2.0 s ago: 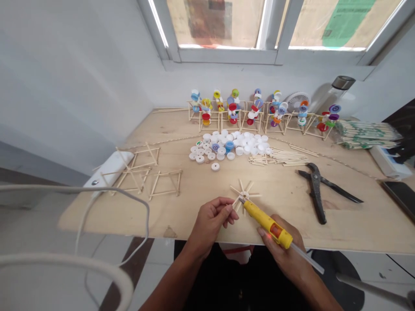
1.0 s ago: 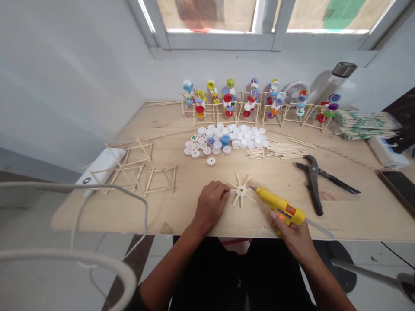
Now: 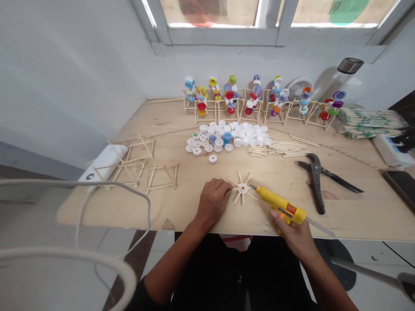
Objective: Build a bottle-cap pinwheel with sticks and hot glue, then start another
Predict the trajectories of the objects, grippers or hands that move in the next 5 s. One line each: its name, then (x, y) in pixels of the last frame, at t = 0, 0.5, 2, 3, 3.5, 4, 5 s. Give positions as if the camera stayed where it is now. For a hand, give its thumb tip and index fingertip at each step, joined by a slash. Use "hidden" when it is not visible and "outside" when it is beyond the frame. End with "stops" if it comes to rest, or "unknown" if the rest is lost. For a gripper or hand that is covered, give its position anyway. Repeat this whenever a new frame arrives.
yellow hot glue gun: (279, 206) (280, 205) (278, 205) (267, 203) stops
left hand: (229, 190)/(232, 194) (230, 190)/(233, 193) (237, 206)/(236, 203) (232, 198)/(233, 196) stops
right hand: (271, 209)/(268, 205) (270, 209)/(269, 205) (270, 210)/(266, 204) (263, 211)/(270, 217) (260, 209)/(266, 215) (259, 208)/(266, 215) (261, 206)/(271, 213)

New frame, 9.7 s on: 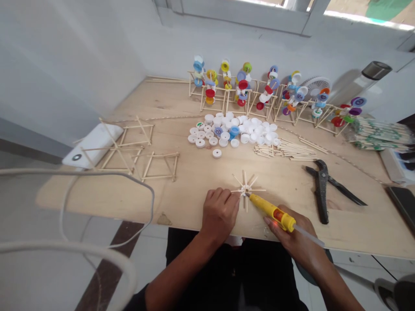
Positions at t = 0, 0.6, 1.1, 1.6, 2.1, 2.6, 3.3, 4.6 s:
yellow hot glue gun: (272, 213) (271, 211) (278, 213) (272, 215) (276, 215) (275, 211) (271, 214) (390, 279)
right hand: (268, 218)/(278, 228) (266, 217)/(274, 225) (272, 219)/(279, 227) (268, 220)/(275, 229) (270, 219)/(277, 228) (270, 215)/(279, 224) (266, 218)/(274, 227) (319, 249)/(316, 225)

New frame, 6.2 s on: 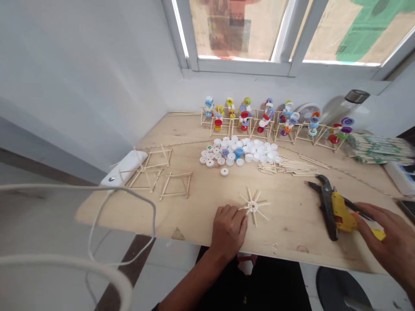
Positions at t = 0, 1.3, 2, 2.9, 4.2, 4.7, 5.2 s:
white bottle cap with hole: (224, 171) (224, 171) (255, 224) (259, 206) (252, 205) stops
left hand: (245, 217)/(247, 215) (224, 177)/(224, 169) (256, 226)/(258, 221) (238, 211)/(241, 207) (241, 209)/(242, 210) (240, 208)/(242, 210) (238, 208)/(240, 202)

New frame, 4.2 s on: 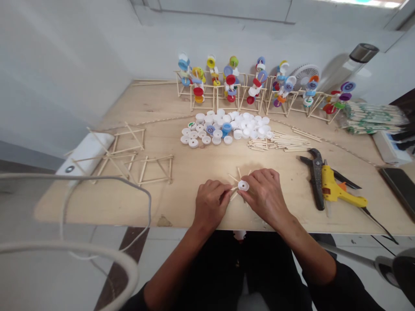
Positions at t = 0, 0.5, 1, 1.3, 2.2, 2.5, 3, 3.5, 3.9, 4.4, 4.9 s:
bottle-cap wheel with stick spokes: (241, 187) (242, 187) (242, 187) (239, 190) (235, 198) (234, 199) (232, 198) (234, 193) (227, 192) stops
white bottle cap with hole: (243, 186) (243, 186) (245, 187) (246, 192) (244, 202) (244, 203) (241, 201) (240, 194) (232, 194) stops
left hand: (230, 191)/(232, 191) (230, 190)/(232, 191) (227, 191)/(229, 184) (229, 193)/(232, 187) (233, 202)/(235, 192) (231, 202)/(233, 193) (230, 201)/(230, 191) (232, 197)/(232, 187) (223, 195)/(224, 187) stops
right hand: (240, 189)/(243, 184) (241, 189)/(242, 184) (243, 190)/(242, 184) (246, 198)/(242, 185) (243, 209)/(239, 195) (242, 210)/(239, 195) (240, 207)/(236, 194) (250, 199)/(248, 182) (294, 154)/(291, 154) (291, 153)/(290, 154) (289, 152)/(289, 155)

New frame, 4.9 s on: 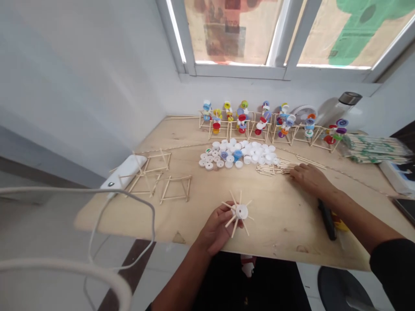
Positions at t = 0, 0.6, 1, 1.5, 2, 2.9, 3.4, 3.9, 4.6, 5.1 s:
bottle-cap wheel with stick spokes: (238, 213) (236, 212) (237, 212) (237, 214) (240, 217) (250, 224) (249, 223) (235, 209) (246, 210) (251, 219)
white bottle cap with hole: (242, 212) (240, 212) (241, 211) (241, 213) (244, 218) (255, 226) (253, 224) (239, 209) (250, 210) (254, 219)
wooden stick: hidden (264, 201) (272, 203) (276, 214) (266, 226) (263, 231) (260, 226) (285, 201) (286, 182) (286, 182)
left hand: (234, 213)/(236, 206) (232, 213)/(235, 206) (232, 213)/(235, 206) (233, 215)/(235, 209) (237, 219)/(239, 210) (247, 229)/(246, 217) (246, 226)/(245, 215) (232, 211)/(232, 204) (243, 209)/(246, 203) (247, 215)/(251, 209)
right hand: (294, 176)/(295, 179) (266, 199)/(268, 203) (278, 201)/(277, 205) (276, 215)/(276, 219) (266, 224)/(266, 229) (260, 228)/(259, 233) (263, 229)/(262, 230) (289, 205)/(286, 207) (264, 213)/(259, 201) (262, 221)/(259, 194)

